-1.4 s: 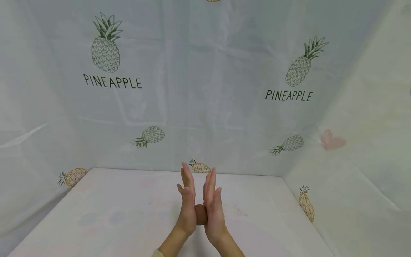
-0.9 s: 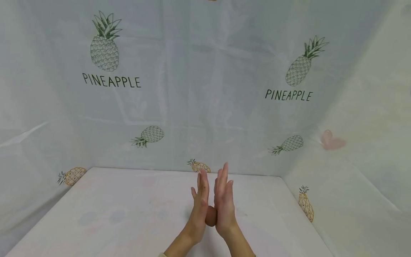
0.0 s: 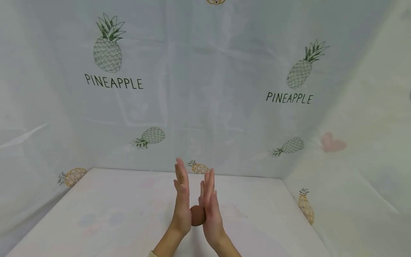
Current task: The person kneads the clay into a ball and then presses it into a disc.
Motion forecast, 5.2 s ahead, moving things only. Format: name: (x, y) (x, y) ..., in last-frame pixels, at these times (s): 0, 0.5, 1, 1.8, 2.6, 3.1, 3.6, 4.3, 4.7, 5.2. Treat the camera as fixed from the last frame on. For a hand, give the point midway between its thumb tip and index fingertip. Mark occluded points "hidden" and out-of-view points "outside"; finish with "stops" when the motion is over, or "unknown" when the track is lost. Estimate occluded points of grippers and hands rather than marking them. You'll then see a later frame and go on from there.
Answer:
brown clay ball: (198, 216) (203, 212) (206, 214) (203, 214) (203, 215) (198, 214) (212, 216) (196, 214) (203, 214) (209, 216)
left hand: (181, 174) (186, 175) (192, 180) (190, 177) (189, 179) (183, 176) (200, 185) (179, 174) (188, 178) (196, 183)
right hand: (215, 181) (221, 173) (223, 172) (224, 174) (218, 177) (217, 179) (231, 173) (211, 180) (222, 178) (225, 174)

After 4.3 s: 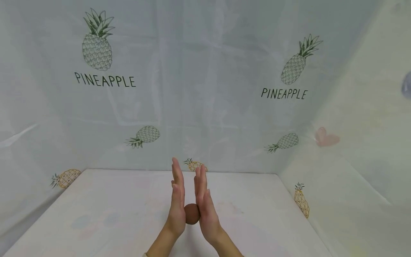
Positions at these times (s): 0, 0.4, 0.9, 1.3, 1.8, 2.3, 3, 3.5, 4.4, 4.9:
brown clay ball: (192, 213) (198, 213) (205, 215) (194, 213) (198, 213) (204, 214) (191, 213) (204, 213) (191, 214) (205, 215)
left hand: (174, 173) (183, 177) (191, 182) (177, 175) (182, 177) (191, 181) (175, 173) (191, 182) (175, 174) (193, 183)
right hand: (207, 178) (217, 176) (220, 172) (207, 177) (216, 175) (219, 172) (208, 177) (222, 172) (210, 178) (223, 172)

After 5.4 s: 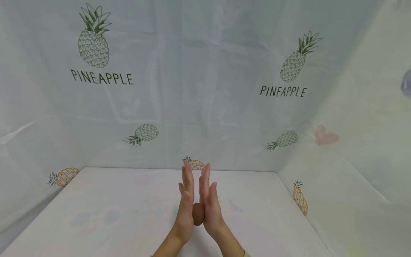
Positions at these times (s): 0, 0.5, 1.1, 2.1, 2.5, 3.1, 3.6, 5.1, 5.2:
brown clay ball: (198, 214) (194, 214) (207, 214) (199, 213) (205, 213) (194, 214) (199, 213) (201, 212) (203, 213)
left hand: (186, 179) (179, 175) (196, 184) (186, 179) (194, 183) (179, 175) (187, 179) (187, 178) (190, 180)
right hand: (212, 174) (209, 176) (223, 170) (216, 173) (222, 171) (206, 176) (214, 173) (215, 172) (218, 172)

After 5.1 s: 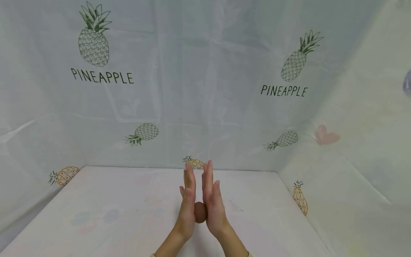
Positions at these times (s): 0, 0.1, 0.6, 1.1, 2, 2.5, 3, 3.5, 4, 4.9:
left hand: (187, 178) (190, 180) (191, 181) (181, 176) (195, 184) (183, 176) (181, 176) (194, 183) (181, 177) (191, 182)
right hand: (215, 172) (218, 171) (216, 171) (207, 175) (221, 170) (207, 175) (210, 174) (221, 170) (207, 175) (219, 171)

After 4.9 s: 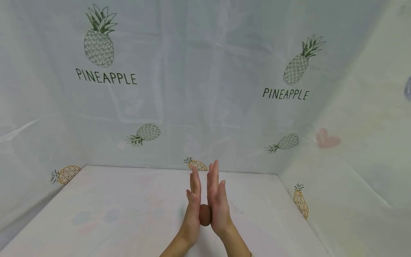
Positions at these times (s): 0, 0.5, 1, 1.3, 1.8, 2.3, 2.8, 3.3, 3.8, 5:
brown clay ball: (205, 215) (196, 215) (196, 215) (201, 215) (201, 215) (192, 214) (203, 214) (203, 214) (194, 214) (198, 214)
left hand: (193, 183) (181, 177) (181, 176) (188, 179) (189, 180) (176, 174) (191, 181) (190, 180) (179, 174) (184, 177)
right hand: (221, 172) (209, 176) (211, 176) (217, 174) (214, 174) (206, 178) (219, 173) (216, 173) (207, 178) (210, 177)

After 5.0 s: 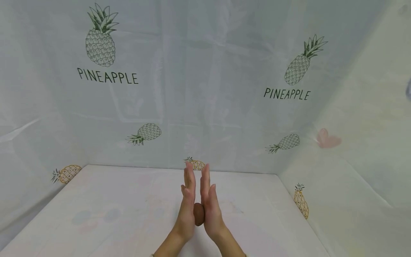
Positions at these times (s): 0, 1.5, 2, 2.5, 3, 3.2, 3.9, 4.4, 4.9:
brown clay ball: (199, 214) (198, 213) (198, 214) (205, 214) (194, 214) (192, 214) (207, 215) (197, 215) (197, 214)
left hand: (186, 177) (184, 176) (186, 178) (194, 181) (178, 174) (176, 173) (197, 185) (184, 177) (182, 176)
right hand: (211, 176) (209, 177) (213, 176) (218, 173) (205, 179) (206, 180) (223, 171) (208, 177) (210, 177)

